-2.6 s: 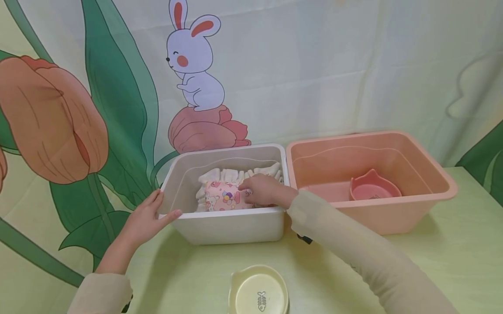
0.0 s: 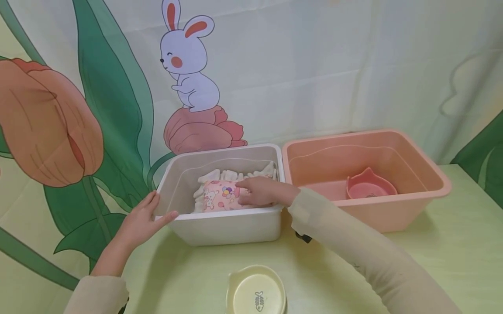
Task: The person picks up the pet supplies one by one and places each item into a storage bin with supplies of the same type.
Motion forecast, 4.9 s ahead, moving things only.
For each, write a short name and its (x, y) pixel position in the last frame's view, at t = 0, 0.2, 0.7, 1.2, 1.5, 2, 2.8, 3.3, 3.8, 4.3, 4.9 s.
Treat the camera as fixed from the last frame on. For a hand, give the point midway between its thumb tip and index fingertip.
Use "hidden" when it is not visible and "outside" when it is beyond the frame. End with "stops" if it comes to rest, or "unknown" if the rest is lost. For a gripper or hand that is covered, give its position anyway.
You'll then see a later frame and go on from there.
right hand: (233, 189) (233, 189) (233, 189) (233, 191) (233, 192) (235, 195) (239, 197) (241, 201) (243, 208) (244, 215) (250, 226)

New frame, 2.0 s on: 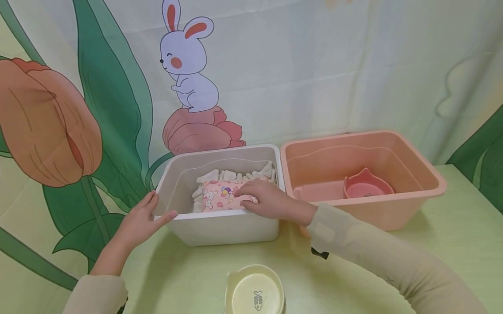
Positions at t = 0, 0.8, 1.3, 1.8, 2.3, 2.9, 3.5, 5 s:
right hand: (234, 195) (238, 197) (240, 201) (242, 208) (243, 215) (249, 225) (254, 236) (259, 251)

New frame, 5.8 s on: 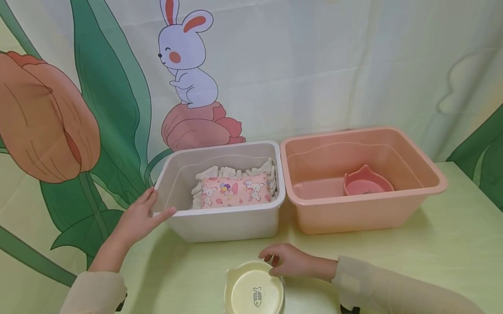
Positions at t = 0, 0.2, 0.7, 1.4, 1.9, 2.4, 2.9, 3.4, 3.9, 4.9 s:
yellow cat-ear pet bowl: (255, 290) (255, 290) (255, 290) (254, 290) (254, 290) (255, 291) (256, 292) (259, 294) (264, 291) (271, 288)
right hand: (258, 253) (257, 255) (256, 256) (256, 256) (256, 254) (257, 255) (258, 255) (259, 256) (263, 252) (269, 248)

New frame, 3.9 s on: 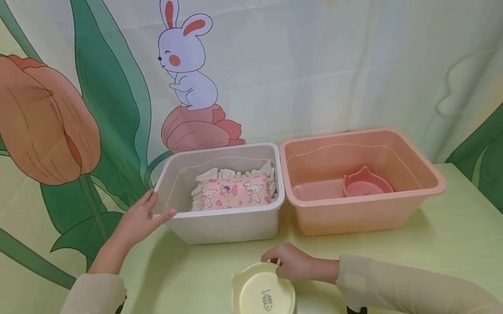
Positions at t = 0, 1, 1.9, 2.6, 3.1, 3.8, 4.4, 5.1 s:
yellow cat-ear pet bowl: (263, 293) (271, 290) (276, 285) (280, 282) (282, 277) (288, 272) (294, 265) (298, 256)
right hand: (263, 254) (269, 250) (271, 246) (274, 241) (277, 238) (281, 233) (285, 226) (288, 219)

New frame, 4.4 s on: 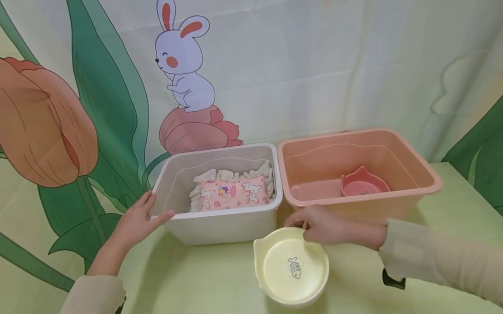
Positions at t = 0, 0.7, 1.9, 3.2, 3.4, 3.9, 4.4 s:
yellow cat-ear pet bowl: (292, 265) (296, 256) (300, 239) (300, 226) (300, 222) (302, 213) (305, 206)
right hand: (283, 226) (286, 219) (290, 205) (288, 190) (288, 188) (290, 181) (292, 176)

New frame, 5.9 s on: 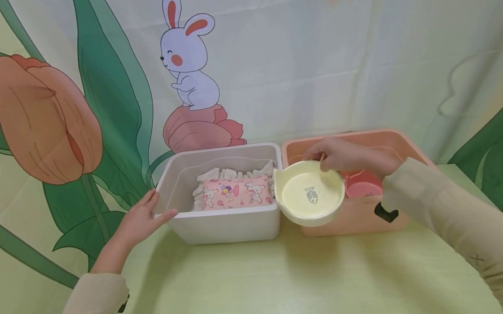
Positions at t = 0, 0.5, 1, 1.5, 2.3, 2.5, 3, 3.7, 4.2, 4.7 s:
yellow cat-ear pet bowl: (310, 193) (311, 188) (315, 182) (318, 178) (320, 172) (320, 170) (321, 168) (325, 165) stops
right hand: (299, 166) (301, 163) (306, 160) (309, 156) (312, 150) (312, 148) (313, 147) stops

